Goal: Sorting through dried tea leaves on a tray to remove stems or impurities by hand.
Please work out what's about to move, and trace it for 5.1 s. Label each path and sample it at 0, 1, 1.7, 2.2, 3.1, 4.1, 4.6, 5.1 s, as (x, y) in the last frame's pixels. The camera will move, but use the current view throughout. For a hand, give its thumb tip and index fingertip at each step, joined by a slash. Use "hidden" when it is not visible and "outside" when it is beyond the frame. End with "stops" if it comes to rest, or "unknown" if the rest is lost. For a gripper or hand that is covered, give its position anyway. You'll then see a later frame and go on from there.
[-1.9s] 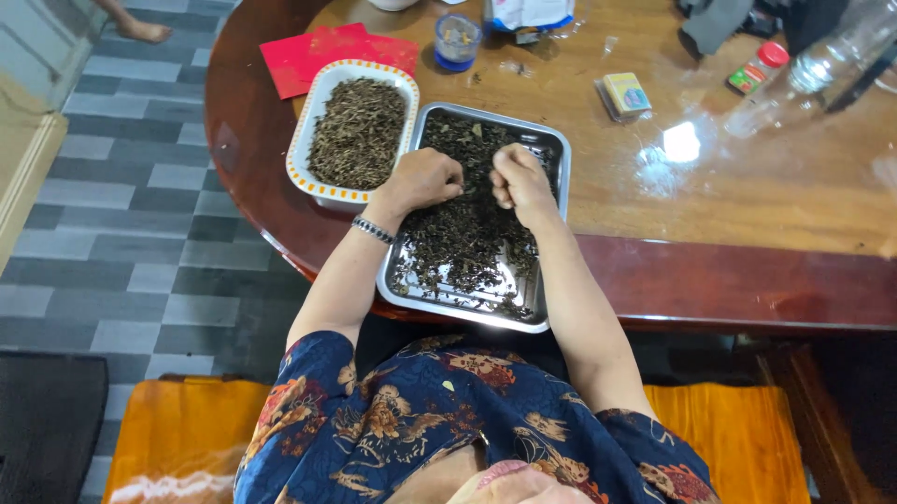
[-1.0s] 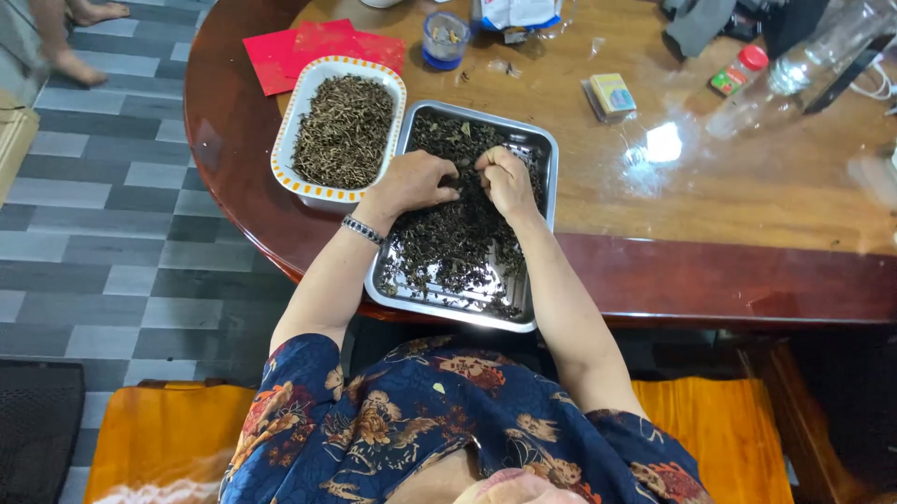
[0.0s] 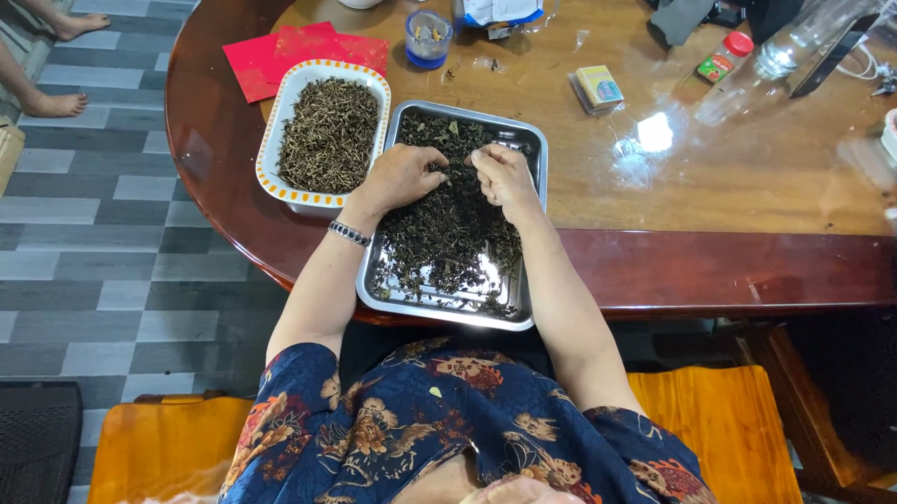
left hand: (443, 178)/(449, 167) (442, 186)/(442, 183) (461, 150)/(460, 156) (457, 149)/(456, 149) (447, 144)/(449, 142) (445, 156)/(447, 148) (445, 184)/(444, 177) (451, 139)/(460, 138)
right hand: (473, 153)/(472, 161) (458, 177)/(459, 173) (474, 144)/(471, 159) (473, 160)/(473, 158) (459, 177)/(457, 172) (482, 148)/(481, 161) (483, 154)/(483, 148) (507, 145)/(498, 143)

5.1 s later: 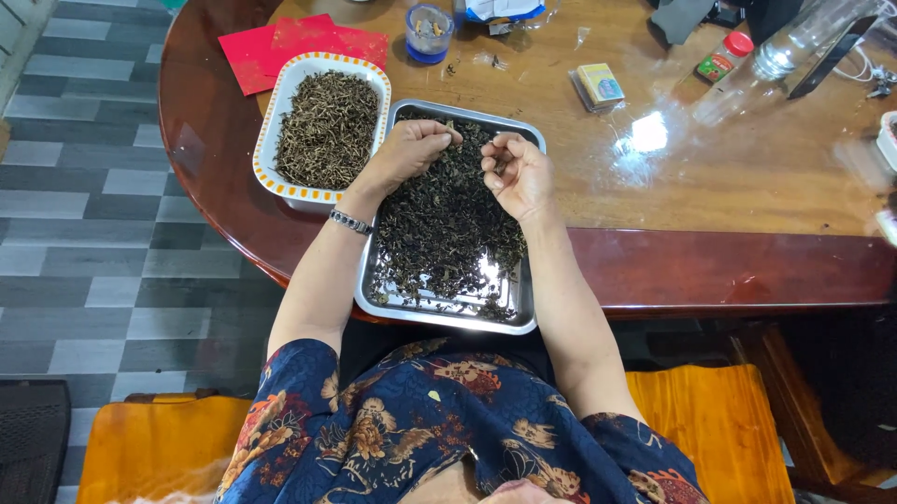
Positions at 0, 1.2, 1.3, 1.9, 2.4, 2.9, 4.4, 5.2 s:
left hand: (451, 136)/(460, 135) (436, 158)/(441, 154) (436, 158)/(440, 153) (437, 158)/(439, 152) (466, 176)/(475, 159) (447, 163)/(453, 152) (436, 146)/(440, 144) (438, 149)/(441, 144)
right hand: (507, 143)/(498, 141) (478, 167)/(476, 162) (477, 181)/(473, 175) (474, 167)/(473, 166) (469, 166)/(476, 168) (484, 164)/(488, 157) (465, 156)/(467, 165) (451, 184)/(458, 181)

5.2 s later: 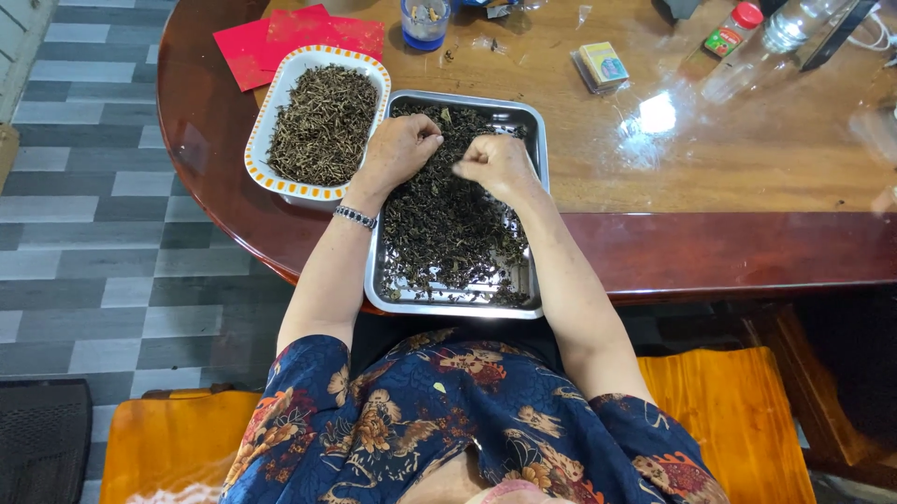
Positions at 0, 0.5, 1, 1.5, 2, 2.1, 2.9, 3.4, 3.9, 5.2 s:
left hand: (439, 137)/(442, 132) (439, 138)/(442, 134) (441, 141)/(443, 136) (442, 142)/(444, 136) (446, 142)/(449, 134) (453, 140)/(456, 134) (451, 151)/(452, 142) (456, 176)/(457, 170) (445, 196)/(449, 189) (451, 146)/(448, 149)
right hand: (453, 173)/(460, 170) (449, 175)/(451, 172) (446, 185)/(446, 178) (434, 192)/(437, 183) (464, 157)/(464, 158) (466, 154)/(467, 153) (471, 180)/(476, 186) (469, 174)/(471, 176) (480, 140)/(483, 151) (471, 189)/(476, 186)

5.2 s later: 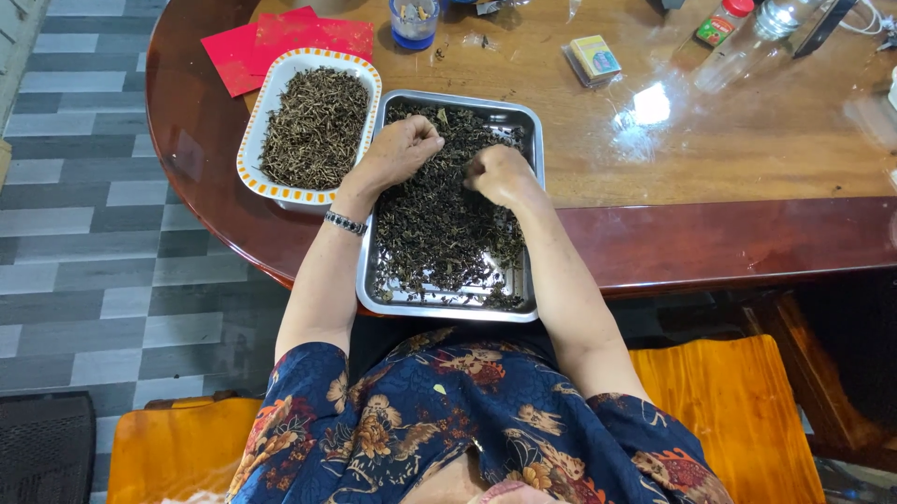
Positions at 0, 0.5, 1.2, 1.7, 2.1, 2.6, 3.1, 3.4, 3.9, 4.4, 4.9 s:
left hand: (442, 144)/(439, 147) (427, 118)/(430, 125) (434, 133)/(436, 129) (431, 158)/(434, 156) (433, 141)/(435, 137) (427, 128)/(426, 138) (428, 117)/(429, 126) (415, 113)/(421, 115) (421, 110)/(425, 124) (442, 134)/(440, 133) (433, 148)/(438, 141)
right hand: (464, 187)/(469, 184) (492, 130)/(487, 140) (459, 150)/(457, 146) (474, 128)/(473, 140) (479, 151)/(473, 143) (431, 205)/(432, 196) (451, 177)/(454, 168) (472, 142)/(468, 140) (426, 182)/(432, 177) (456, 152)/(455, 147) (474, 132)/(475, 145)

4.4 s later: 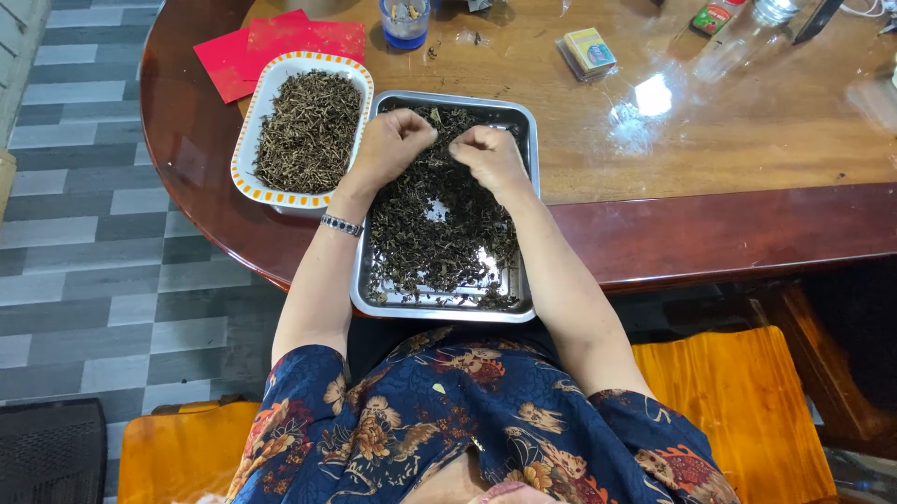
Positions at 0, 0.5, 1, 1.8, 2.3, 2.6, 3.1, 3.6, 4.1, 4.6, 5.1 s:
left hand: (435, 134)/(434, 133) (428, 148)/(432, 140) (426, 147)/(430, 141) (426, 147)/(431, 141) (426, 147)/(429, 140) (425, 146)/(429, 140) (426, 147)/(430, 140) (449, 159)/(452, 144) (459, 152)/(457, 140) (446, 129)/(448, 128) (407, 100)/(401, 100)
right hand: (450, 151)/(450, 146) (468, 131)/(469, 143) (481, 143)/(477, 135) (457, 158)/(451, 150) (452, 157)/(452, 149) (472, 134)/(469, 140) (448, 166)/(448, 165) (452, 144)/(456, 148) (456, 141)/(457, 148) (466, 133)/(455, 138) (442, 195)/(440, 180)

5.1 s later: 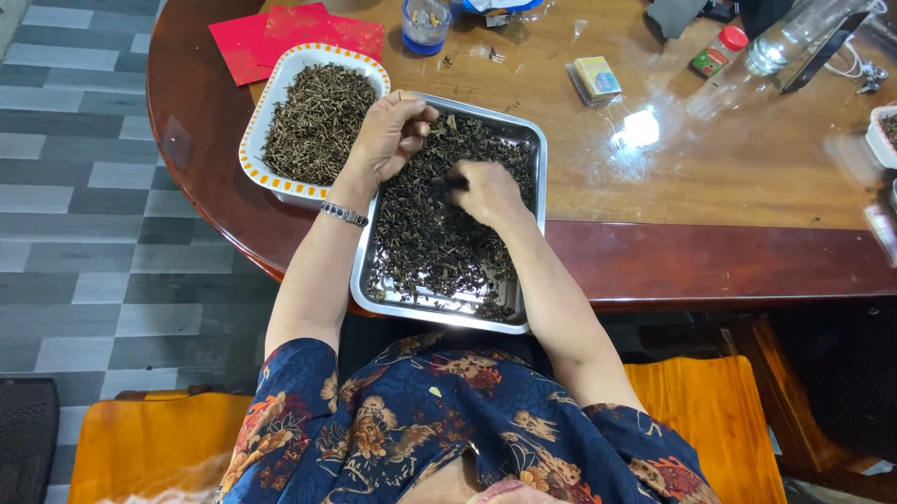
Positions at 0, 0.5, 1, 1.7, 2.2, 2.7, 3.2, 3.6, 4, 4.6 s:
left hand: (425, 101)/(419, 101) (411, 107)/(427, 100) (429, 112)/(439, 109) (433, 133)/(440, 127) (429, 138)/(433, 131) (442, 163)/(446, 156) (442, 156)/(442, 155) (426, 144)/(435, 141) (437, 168)/(442, 164) (442, 174)/(444, 172)
right hand: (446, 198)/(446, 184) (412, 192)/(410, 173) (437, 191)/(435, 187) (436, 195)/(435, 187) (459, 178)/(456, 172) (463, 163)/(464, 156) stops

